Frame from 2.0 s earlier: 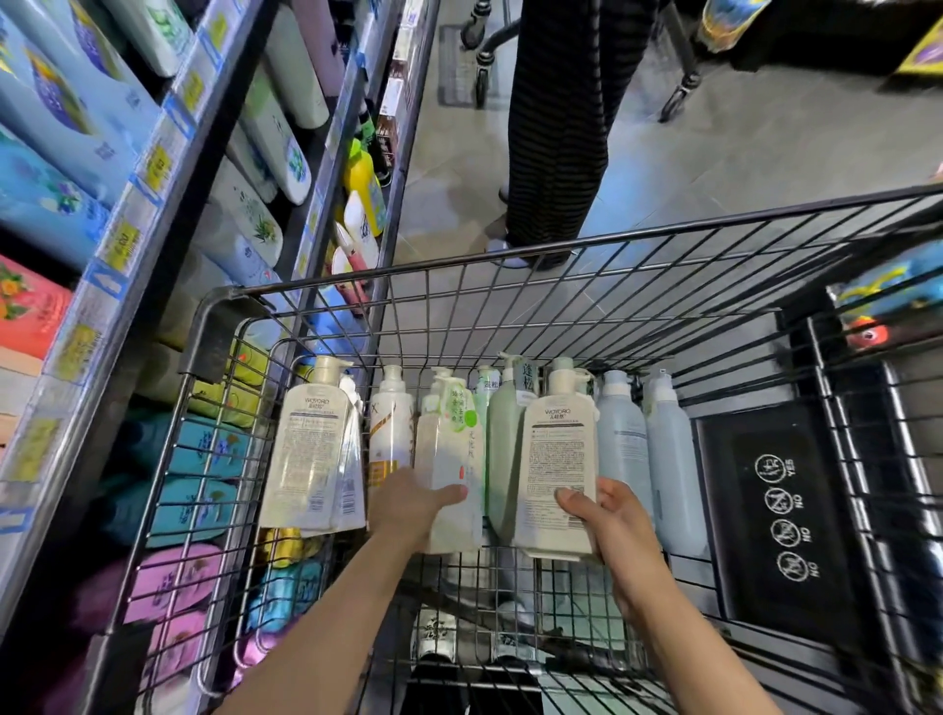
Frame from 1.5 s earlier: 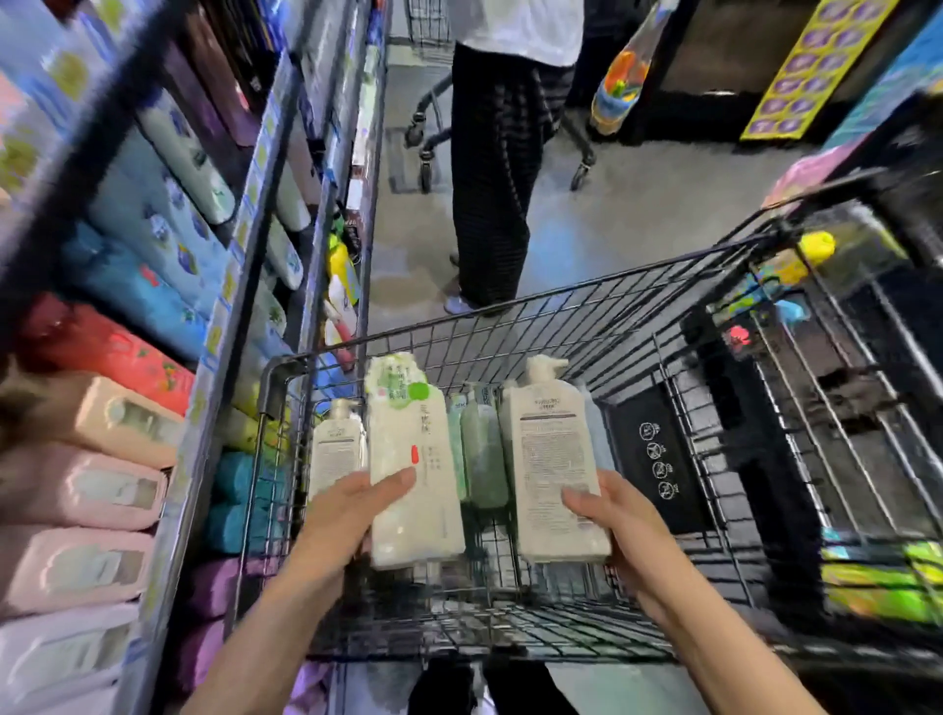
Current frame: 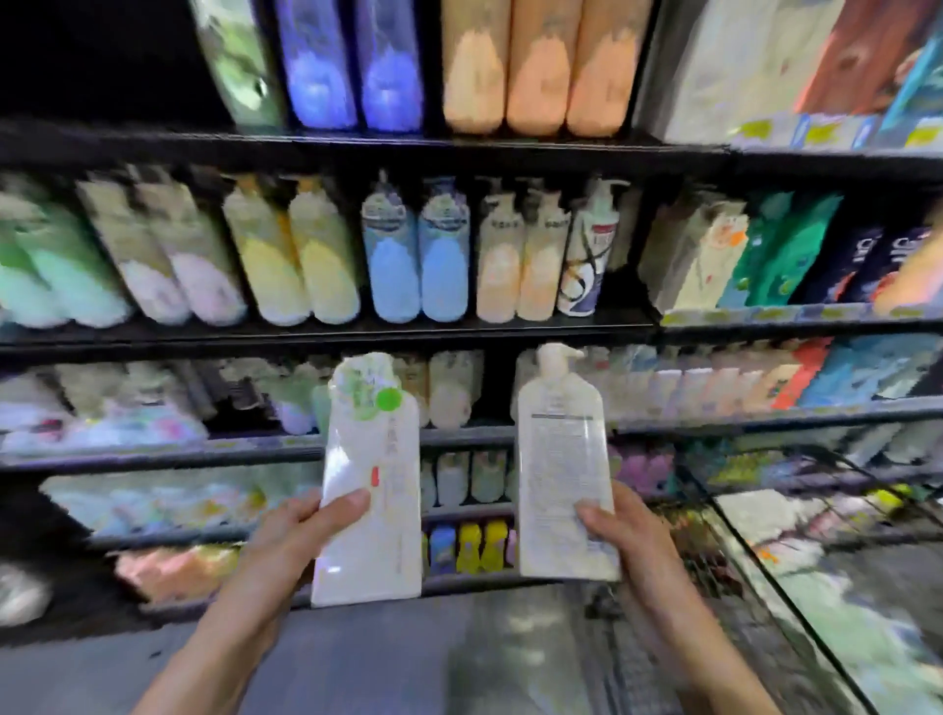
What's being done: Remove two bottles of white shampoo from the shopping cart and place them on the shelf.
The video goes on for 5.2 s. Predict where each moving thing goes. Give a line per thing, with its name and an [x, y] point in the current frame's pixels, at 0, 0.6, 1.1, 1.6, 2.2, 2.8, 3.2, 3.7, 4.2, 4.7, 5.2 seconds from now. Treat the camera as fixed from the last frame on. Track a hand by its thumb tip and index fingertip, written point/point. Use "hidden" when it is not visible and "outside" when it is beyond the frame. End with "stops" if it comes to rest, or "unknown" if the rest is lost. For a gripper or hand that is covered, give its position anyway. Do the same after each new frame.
cream rectangular pump shampoo bottle: [368, 486] outside outside outside [61, 19] [59, 14] [61, 16] [58, 15] [63, 14] [105, 17] [113, 17]
cream rectangular pump shampoo bottle: [564, 469] [6, 374] outside outside [112, 5] outside [86, 1] [100, 4] [144, 10] [149, 9] [157, 8]
left hand: [367, 506]/[379, 513] outside outside outside/[4, 29] [53, 47]/[60, 41] [49, 43]/[65, 39] [47, 41]/[64, 40] [44, 42]/[62, 39] [72, 74]/[55, 48] [108, 71]/[109, 67] [114, 79]/[118, 71]
right hand: [575, 524]/[560, 491] [122, 432]/[170, 390] [69, 158]/[101, 149] [105, 34]/[114, 39] [164, 69]/[169, 44] [89, 25]/[154, 56] [74, 2]/[150, 36] [97, 29]/[164, 42] [176, 67]/[217, 72] [191, 71]/[227, 72] [201, 72]/[238, 74]

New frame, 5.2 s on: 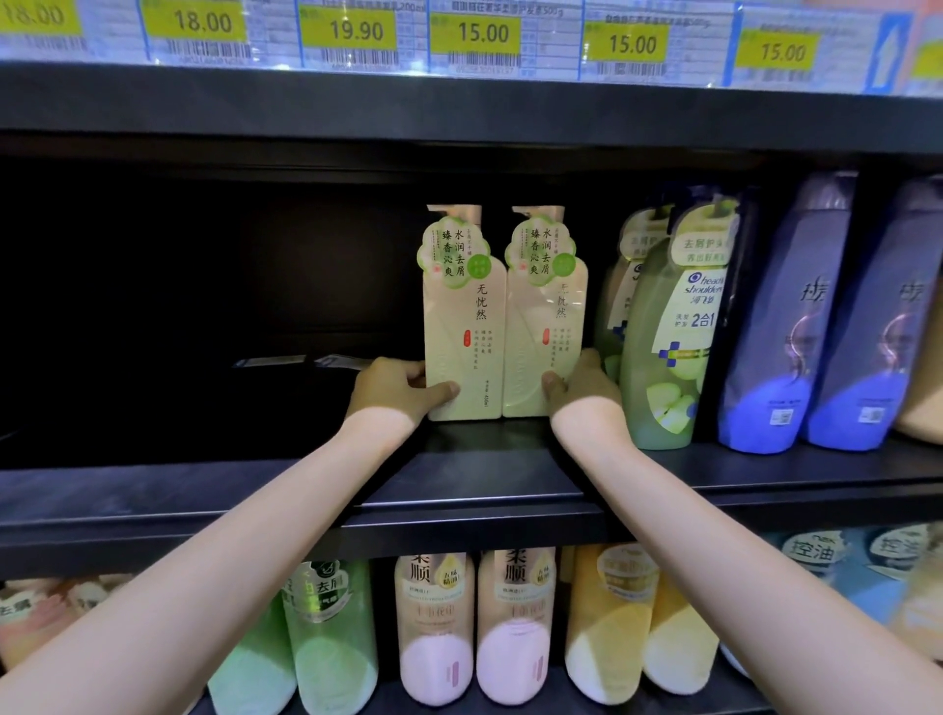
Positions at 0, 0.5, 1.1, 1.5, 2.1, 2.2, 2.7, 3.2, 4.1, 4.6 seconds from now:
cream rectangular pump shampoo bottle: [464, 320] [462, 317] [456, 338] stops
cream rectangular pump shampoo bottle: [544, 318] [543, 317] [539, 338] stops
left hand: [453, 385]/[444, 369] [451, 390]/[442, 376] [621, 641]/[606, 534] outside outside outside outside outside outside outside
right hand: [551, 370]/[580, 365] [547, 378]/[577, 375] [768, 659]/[760, 569] outside unknown

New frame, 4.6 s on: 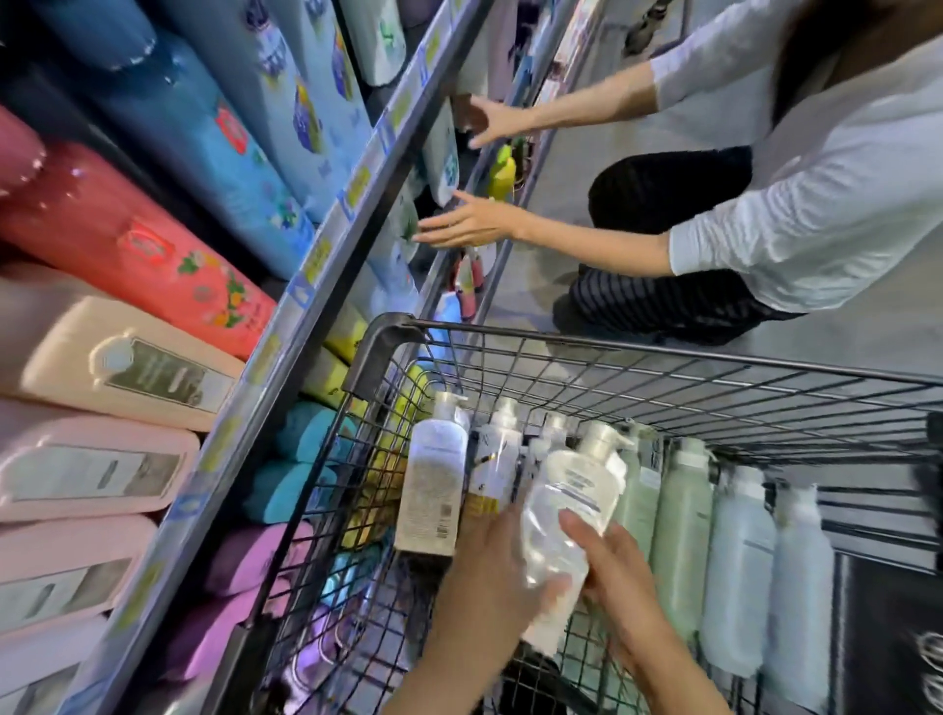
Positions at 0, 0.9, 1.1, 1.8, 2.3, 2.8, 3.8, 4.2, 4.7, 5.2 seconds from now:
cream rectangular pump shampoo bottle: [567, 528] [581, 578] [584, 582] outside hidden hidden hidden hidden hidden hidden
cream rectangular pump shampoo bottle: [433, 479] [438, 476] [446, 478] outside hidden hidden hidden hidden hidden hidden
left hand: [567, 572]/[536, 509] [459, 498]/[411, 477] [455, 499]/[424, 492] outside/[521, 701] unknown
right hand: [556, 521]/[552, 510] [588, 556]/[582, 544] [592, 564]/[589, 548] outside unknown

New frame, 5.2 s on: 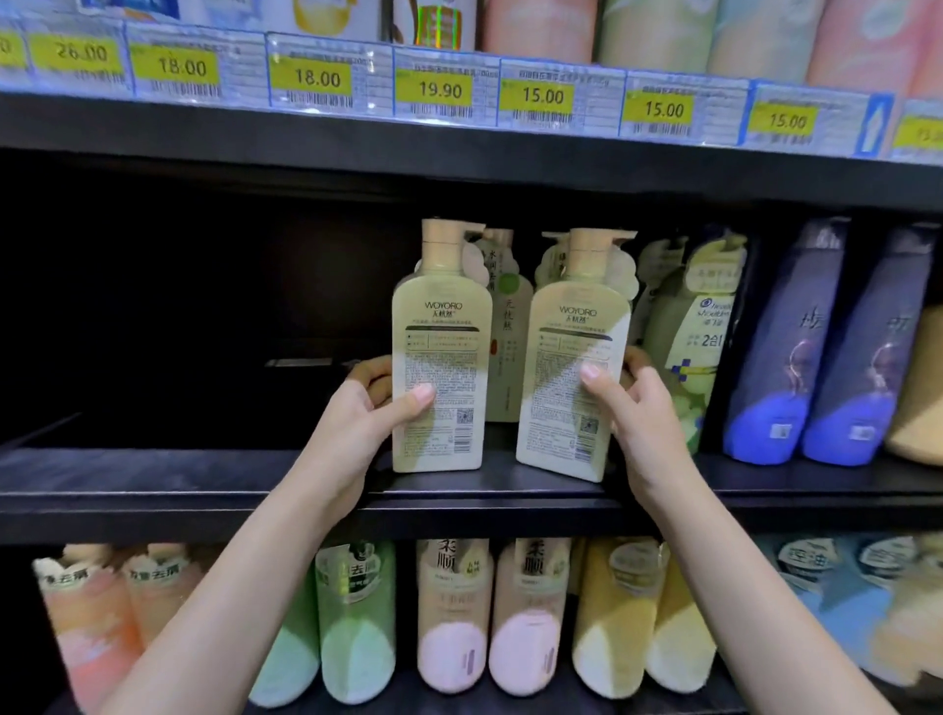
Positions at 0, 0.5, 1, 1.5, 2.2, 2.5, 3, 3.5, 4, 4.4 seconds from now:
cream rectangular pump shampoo bottle: [439, 358] [422, 358] [424, 359] [438, 367] [435, 360] [448, 355] [486, 351] stops
left hand: [432, 391]/[420, 363] [441, 397]/[394, 360] [416, 360]/[447, 367] [444, 411]/[420, 369] [458, 412]/[416, 372] [446, 425]/[412, 376] [484, 414]/[448, 383] [473, 416]/[455, 379] [464, 464]/[440, 442] [645, 665]/[643, 561]
right hand: [580, 368]/[590, 349] [564, 389]/[595, 371] [575, 379]/[536, 375] [609, 391]/[562, 380] [553, 415]/[574, 376] [546, 412]/[578, 373] [566, 406]/[589, 390] [569, 404]/[597, 398] [584, 431]/[604, 432] [746, 671]/[755, 599]

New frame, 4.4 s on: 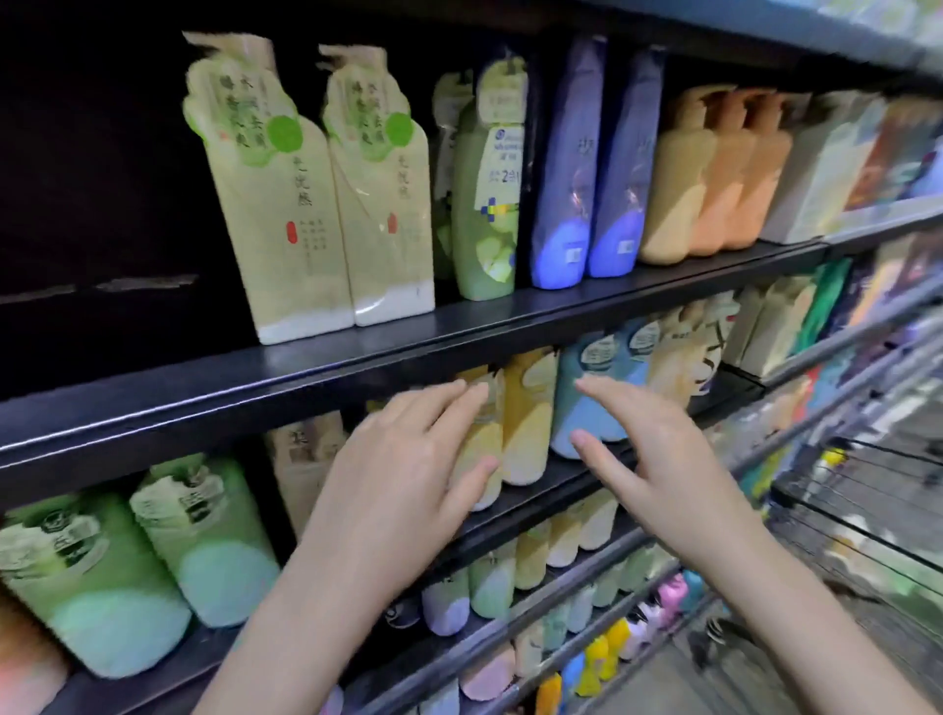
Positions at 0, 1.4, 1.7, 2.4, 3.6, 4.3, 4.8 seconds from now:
left hand: [497, 457]/[484, 381] outside outside outside outside outside outside
right hand: [569, 435]/[570, 384] outside outside outside outside outside outside

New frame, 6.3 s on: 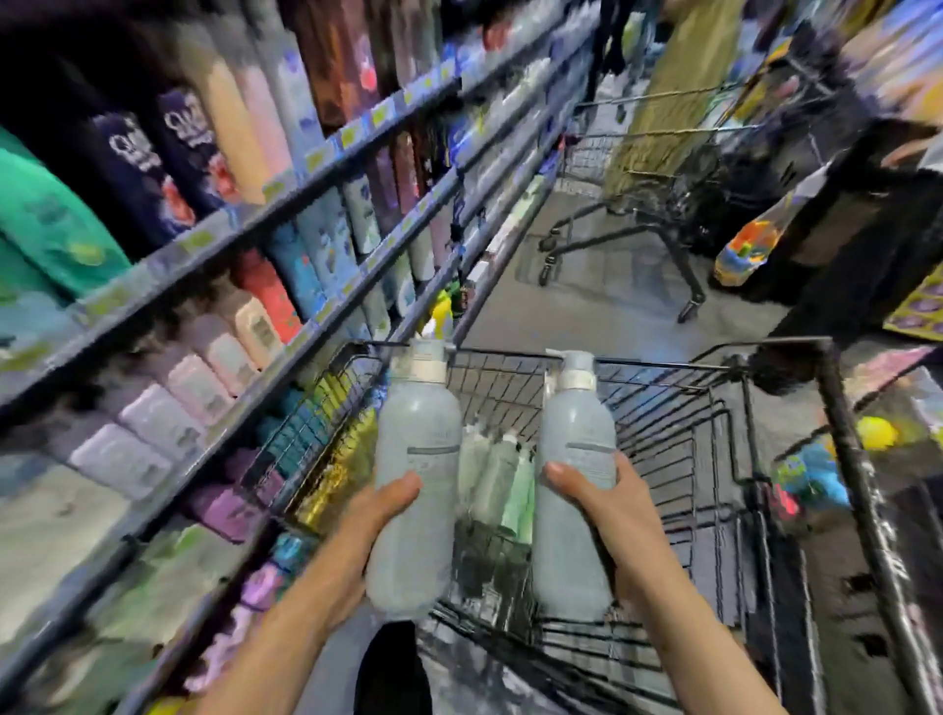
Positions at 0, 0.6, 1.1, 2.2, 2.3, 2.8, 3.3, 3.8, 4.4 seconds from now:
right hand: [545, 477]/[562, 458] outside unknown

